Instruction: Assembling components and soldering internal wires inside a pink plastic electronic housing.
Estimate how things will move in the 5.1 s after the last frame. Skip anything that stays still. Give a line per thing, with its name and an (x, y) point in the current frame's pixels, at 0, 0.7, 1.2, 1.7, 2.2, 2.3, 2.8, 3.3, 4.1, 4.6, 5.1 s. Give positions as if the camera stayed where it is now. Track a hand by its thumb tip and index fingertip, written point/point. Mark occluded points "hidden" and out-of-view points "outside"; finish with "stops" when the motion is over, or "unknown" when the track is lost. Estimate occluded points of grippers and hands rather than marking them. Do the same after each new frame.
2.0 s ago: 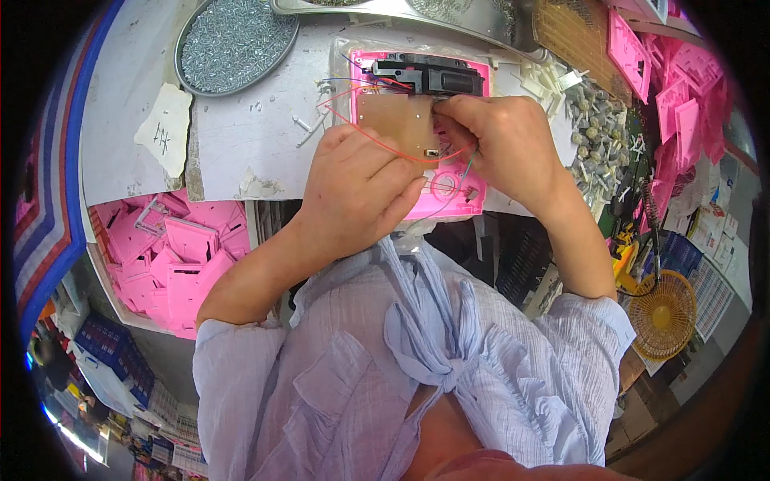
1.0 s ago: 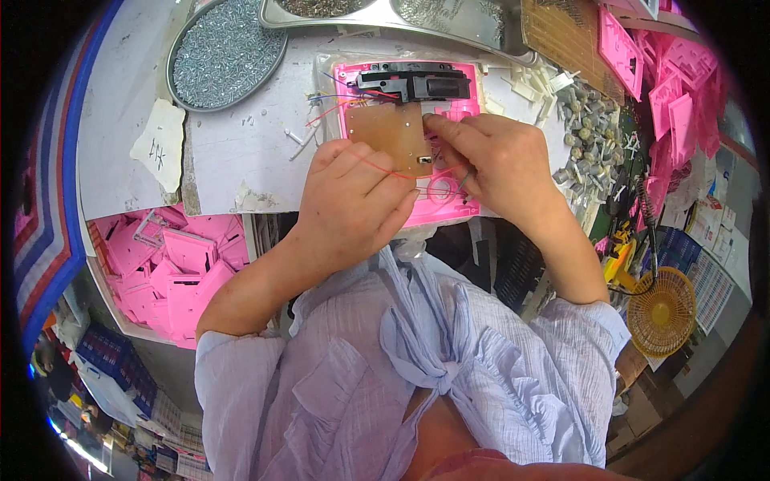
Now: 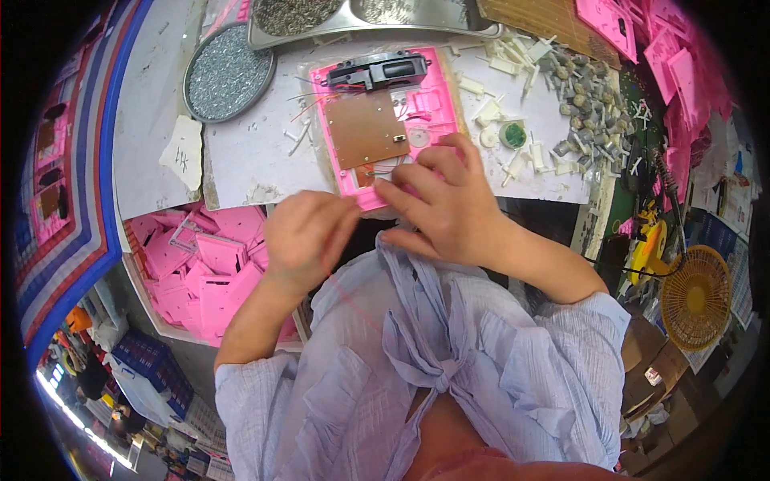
long red wire: (343, 247) (359, 196) (341, 254) (341, 257) (336, 260) (335, 258) (336, 233) stops
left hand: (357, 221)/(354, 210) (360, 217)/(359, 202) (359, 219)/(356, 206) (359, 218)/(359, 204) (357, 219)/(359, 206) (358, 220)/(358, 208) (348, 222)/(362, 197) (356, 53)/(358, 34) (383, 7)/outside (293, 121)/(284, 116) (296, 191)/(307, 173)
right hand: (391, 235)/(381, 186) (409, 211)/(395, 191) (460, 187)/(456, 170) (462, 196)/(457, 179) (466, 194)/(449, 174) (464, 198)/(445, 178) (493, 105)/(487, 80) (535, 95)/(536, 79) unknown

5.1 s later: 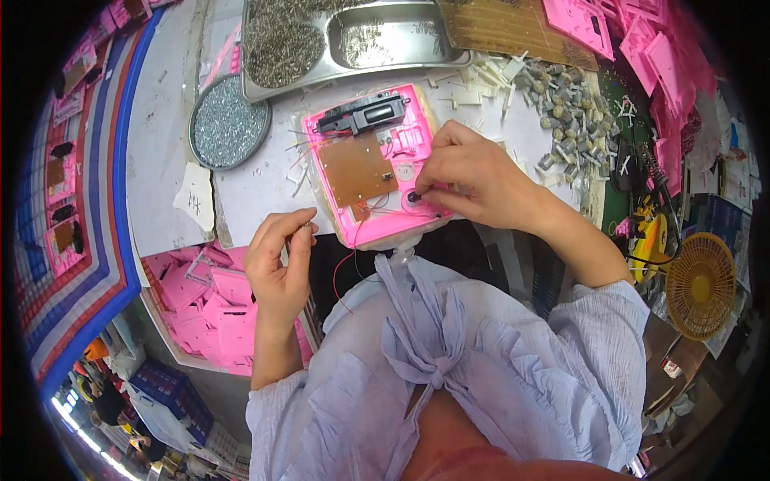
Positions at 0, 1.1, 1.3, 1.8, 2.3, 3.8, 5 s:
white plastic latch piece: hidden hidden (474, 159) (415, 192) (415, 221) (422, 171) (420, 169)
small metal spring: hidden (357, 222) (375, 218) (395, 219) hidden hidden hidden
left hand: (300, 228)/(309, 211) (353, 228)/(357, 212) (370, 229)/(378, 211) (392, 233)/(394, 215) (400, 239)/(404, 210) (377, 165)/(376, 159) (384, 165)/(382, 151)
right hand: (432, 198)/(425, 187) (469, 92)/(461, 76) (466, 145)/(471, 118) (407, 188)/(427, 162) (420, 219)/(418, 190) (442, 177)/(434, 161) (535, 95)/(548, 87)

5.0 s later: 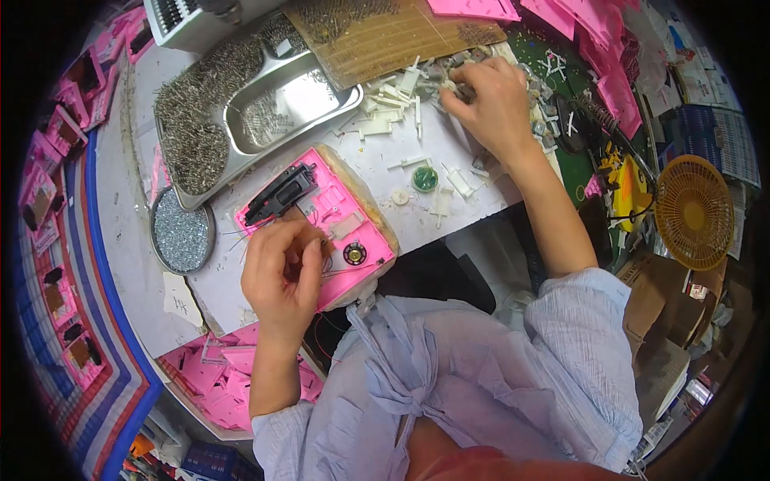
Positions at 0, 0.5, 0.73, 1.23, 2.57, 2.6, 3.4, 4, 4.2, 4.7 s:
small silver motor: (463, 91) (403, 246) (413, 225) (442, 201) (447, 182) (447, 183) (461, 164) (424, 176) (434, 170) (358, 251)
left hand: (310, 236)/(304, 224) (398, 251)/(396, 251) (405, 240)/(395, 244) (415, 181)/(397, 179) (318, 41)/(321, 32) (320, 39)/(323, 29) (330, 106)/(337, 101) (340, 293)/(341, 283) (353, 285)/(354, 273) (358, 277)/(340, 260)
right hand: (441, 96)/(452, 81) (419, 252)/(413, 231) (430, 231)/(423, 214) (458, 208)/(459, 194) (465, 197)/(469, 181) (464, 196)/(468, 180) (464, 179)/(446, 149) (439, 178)/(422, 160) (444, 185)/(423, 157) (372, 270)/(339, 239)

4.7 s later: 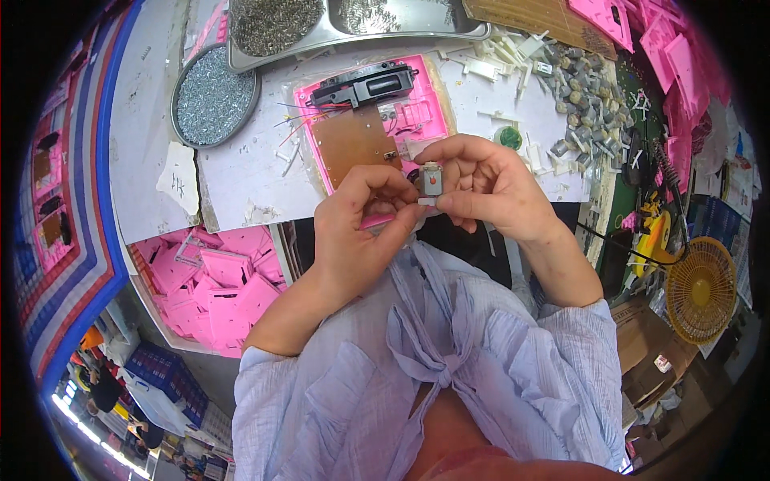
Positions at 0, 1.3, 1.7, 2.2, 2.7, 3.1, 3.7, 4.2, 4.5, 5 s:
small silver motor: (432, 180) (446, 171) (411, 109) (421, 112) hidden hidden hidden (412, 112) stops
blue and yellow wires: hidden hidden (350, 130) (353, 132) (350, 132) (344, 140) (365, 120) (396, 104) (400, 105) (392, 114)
left hand: (415, 208)/(404, 182) (327, 128)/(304, 106) (361, 169)/(356, 164) (366, 174)/(361, 164) (352, 178)/(349, 162) (347, 175)/(345, 161) (313, 165)/(298, 135) (372, 126)/(374, 99) (385, 119)/(379, 105) (346, 129)/(340, 118)
right hand: (440, 206)/(415, 159) (458, 186)/(454, 164) (431, 116)/(418, 95) (436, 120)/(430, 102) (398, 125)/(375, 108) (368, 118)/(345, 110) (380, 119)/(363, 105) (419, 112)/(418, 99) (414, 113)/(420, 101) (433, 116)/(443, 108)

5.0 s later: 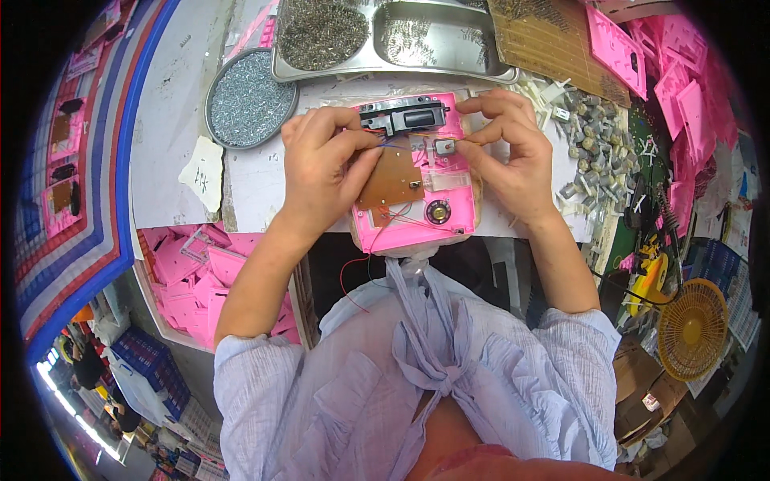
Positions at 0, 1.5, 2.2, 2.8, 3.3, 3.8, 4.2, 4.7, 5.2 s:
blue and yellow wires: (421, 146) (399, 148) (418, 131) (426, 151) (415, 146) (417, 153) (415, 142) (429, 136) (455, 142)
left hand: (376, 153)/(373, 143) (391, 159)/(386, 150) (361, 140)/(352, 129) (402, 158)/(399, 127) (395, 141)/(393, 132) (407, 157)/(402, 149) (393, 145)/(388, 141) (352, 149)/(341, 130) (429, 148)/(431, 137)
right hand: (458, 152)/(468, 146) (417, 160)/(412, 141) (446, 136)/(447, 128) (449, 159)/(453, 153) (436, 158)/(439, 149) (436, 161)/(441, 151) (438, 150)/(444, 141) (452, 145)/(459, 136) (473, 157)/(480, 144)

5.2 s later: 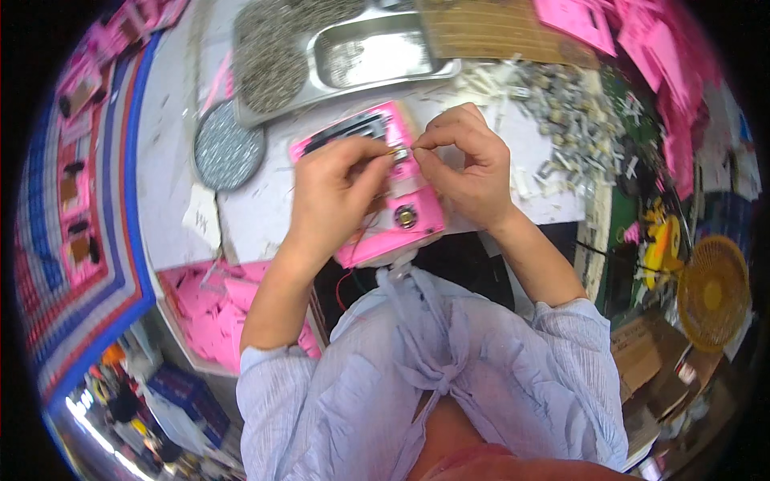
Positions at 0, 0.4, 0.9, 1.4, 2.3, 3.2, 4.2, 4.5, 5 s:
black soldering iron: hidden hidden hidden (497, 210) (488, 207) (502, 210) (479, 199) (476, 207) (488, 210)
left hand: (381, 161)/(382, 150) (359, 166)/(357, 162) (374, 163)/(370, 156) (386, 171)/(381, 163) (386, 171)/(381, 162) (384, 174)/(380, 166) (385, 165)/(382, 155) stops
right hand: (424, 159)/(426, 146) (664, 210)/(664, 213) (685, 284)/(689, 263) (478, 216)/(488, 194) (469, 212)/(482, 190) (483, 218)/(498, 195) (453, 206)/(468, 184) (455, 210)/(468, 188) (469, 214)/(485, 192)

